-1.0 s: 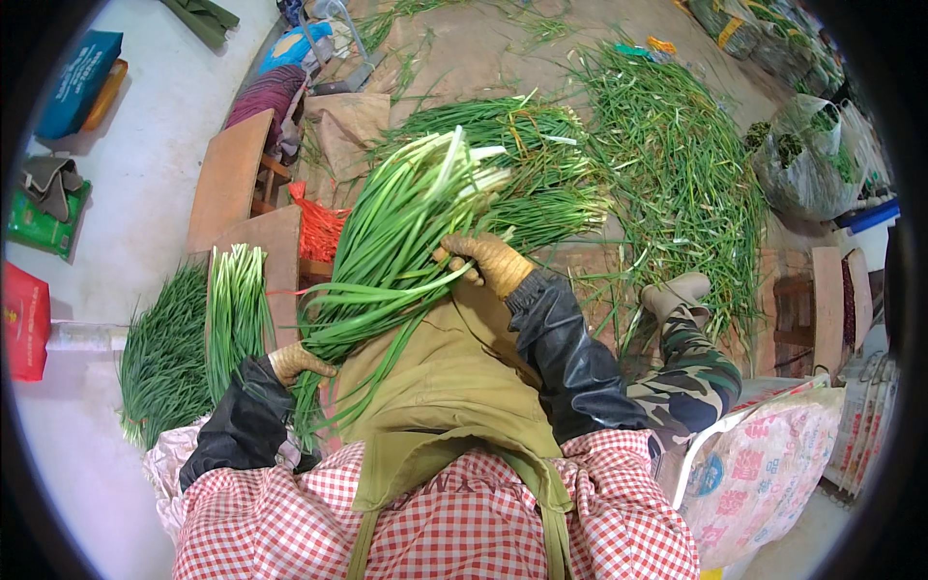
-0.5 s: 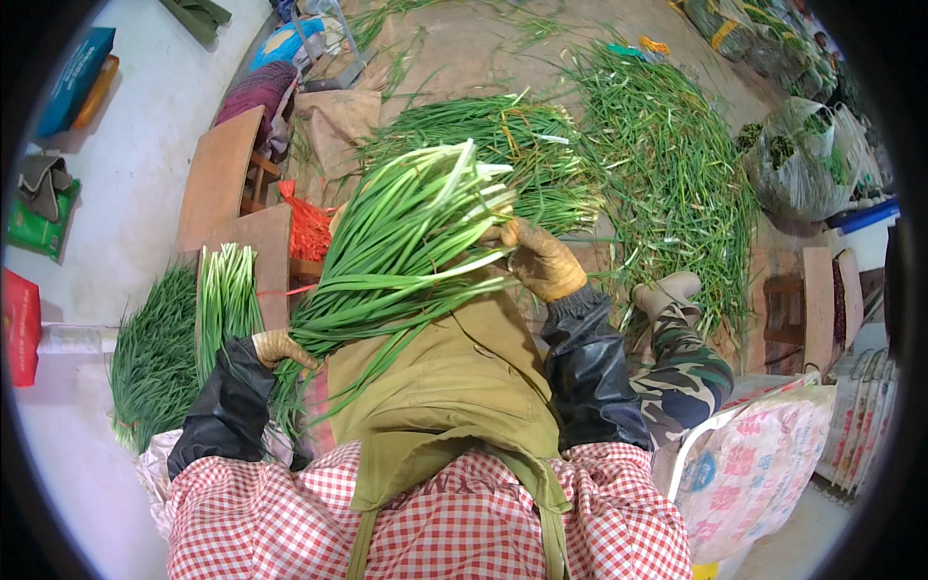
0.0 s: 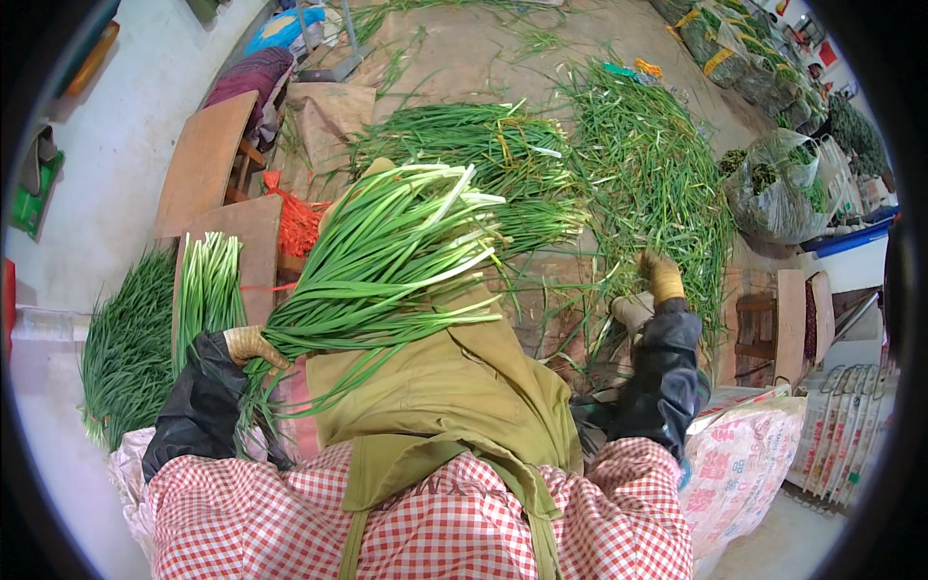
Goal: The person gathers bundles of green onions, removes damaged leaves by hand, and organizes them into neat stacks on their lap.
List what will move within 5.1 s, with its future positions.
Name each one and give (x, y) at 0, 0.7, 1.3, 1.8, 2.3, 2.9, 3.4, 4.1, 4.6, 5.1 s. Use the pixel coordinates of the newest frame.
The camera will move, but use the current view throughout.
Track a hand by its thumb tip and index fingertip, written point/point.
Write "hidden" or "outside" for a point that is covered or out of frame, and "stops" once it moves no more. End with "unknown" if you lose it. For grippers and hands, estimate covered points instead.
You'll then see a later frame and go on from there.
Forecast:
large bunch of green onions: (380, 264) (374, 268) (373, 268) (370, 278) (378, 279) (375, 288) (386, 282) (357, 269) stops
left hand: (291, 369)/(304, 357) (294, 373)/(301, 359) (286, 363)/(295, 343) (286, 351)/(275, 321) (267, 342)/(267, 311) (285, 341)/(276, 305) (305, 367)/(299, 339) (314, 377)/(317, 363) (321, 376)/(321, 360) (313, 377)/(316, 360)
right hand: (635, 254)/(636, 256) (511, 233)/(510, 228) (457, 256)/(459, 239) (478, 205)/(474, 209) (450, 231)/(457, 229) (563, 178)/(567, 183) (481, 159)/(469, 167) (558, 195)/(544, 206) (501, 204)/(490, 206) (442, 228)/(442, 229)

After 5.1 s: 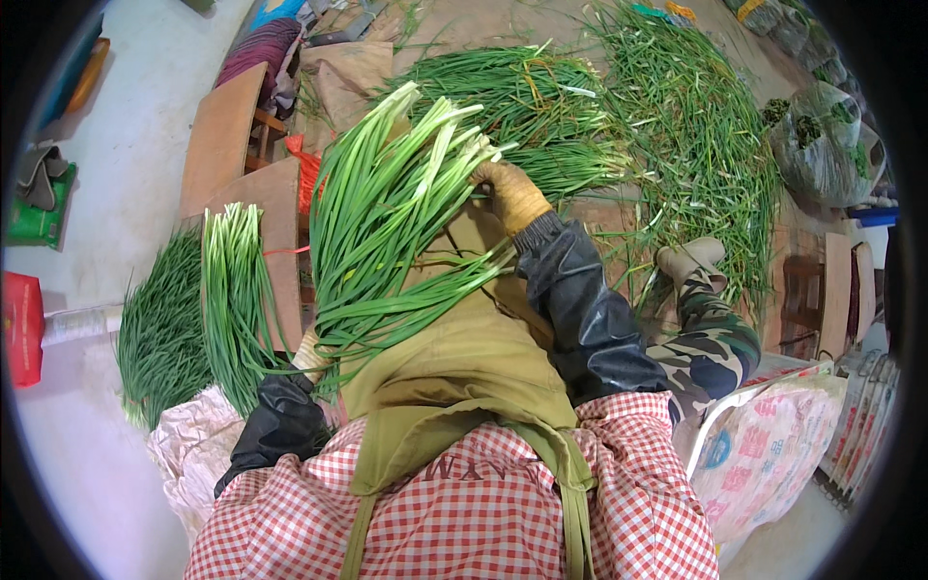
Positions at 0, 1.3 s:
left hand: (347, 334)/(349, 318) (342, 358)/(343, 343)
right hand: (474, 172)/(474, 173) (432, 235)/(437, 237)

